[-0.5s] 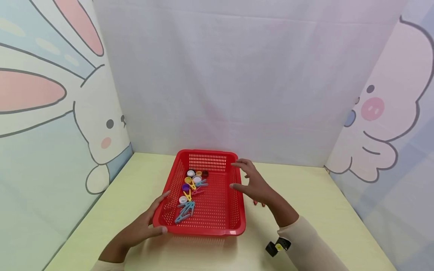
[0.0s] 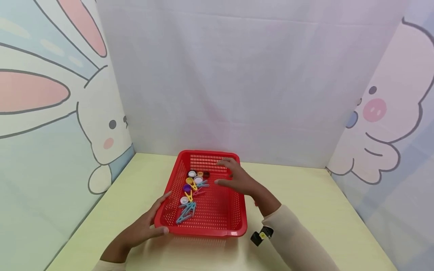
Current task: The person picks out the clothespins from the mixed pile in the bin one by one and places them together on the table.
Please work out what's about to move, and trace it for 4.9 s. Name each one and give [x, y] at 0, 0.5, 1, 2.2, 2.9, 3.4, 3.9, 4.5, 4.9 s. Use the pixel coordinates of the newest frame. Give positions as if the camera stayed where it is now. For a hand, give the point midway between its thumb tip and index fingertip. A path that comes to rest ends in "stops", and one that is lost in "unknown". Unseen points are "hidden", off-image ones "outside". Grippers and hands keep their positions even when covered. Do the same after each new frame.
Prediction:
pink clothespin: [199, 193] [199, 193] [199, 193] [200, 193] [200, 191] [203, 189] [205, 185] [208, 181] [209, 180]
right hand: [215, 175] [204, 188] [202, 197] [206, 210] [204, 204] [203, 195] [203, 187] [207, 183] [205, 180]

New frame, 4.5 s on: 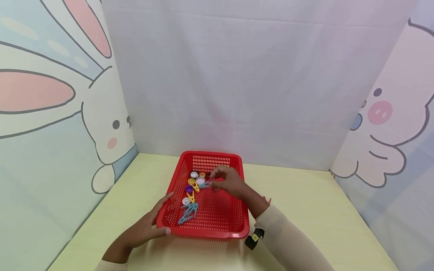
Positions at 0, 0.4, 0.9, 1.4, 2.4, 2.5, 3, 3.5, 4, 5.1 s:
pink clothespin: [210, 181] [211, 180] [208, 187] [212, 185] [239, 183] [242, 182] [258, 185] [268, 189] [274, 194] [277, 203]
right hand: [209, 184] [207, 180] [204, 190] [208, 187] [236, 184] [240, 184] [257, 186] [269, 191] [274, 196] [278, 206]

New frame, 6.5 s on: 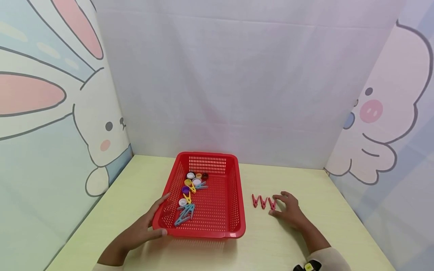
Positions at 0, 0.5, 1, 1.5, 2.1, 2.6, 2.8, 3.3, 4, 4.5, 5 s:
right hand: [273, 208] [274, 205] [267, 193] [246, 185] [218, 187] [201, 198] [198, 203] [194, 218] [195, 229] [201, 227] [197, 226]

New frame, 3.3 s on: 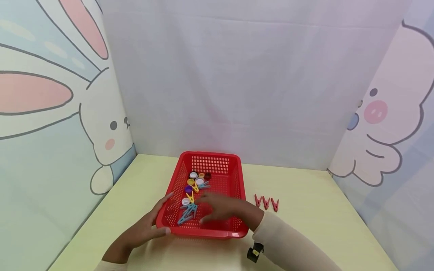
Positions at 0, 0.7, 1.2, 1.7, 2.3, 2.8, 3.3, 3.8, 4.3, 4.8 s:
light blue clothespin: [194, 211] [194, 211] [195, 208] [196, 207] [196, 205] [196, 205] [199, 207] [199, 208] [199, 206] [206, 203]
right hand: [197, 218] [198, 228] [204, 227] [200, 225] [199, 217] [199, 214] [199, 211] [198, 208] [197, 201] [204, 198]

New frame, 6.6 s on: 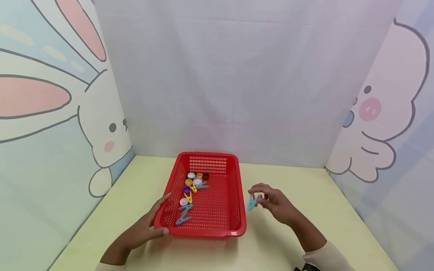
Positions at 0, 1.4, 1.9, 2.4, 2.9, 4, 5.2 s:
light blue clothespin: [253, 202] [257, 212] stops
right hand: [253, 200] [259, 210] [259, 212] [259, 210] [258, 208] [259, 220] [259, 217]

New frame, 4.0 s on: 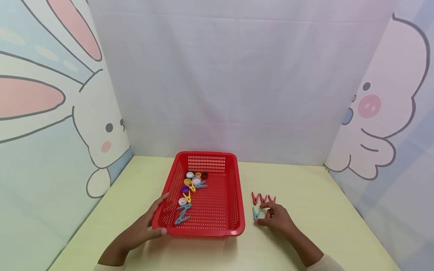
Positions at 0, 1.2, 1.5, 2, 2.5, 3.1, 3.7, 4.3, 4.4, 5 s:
right hand: [259, 219] [258, 216] [259, 215] [256, 203] [240, 189] [217, 187] [207, 184] [205, 190] [205, 191] [206, 199]

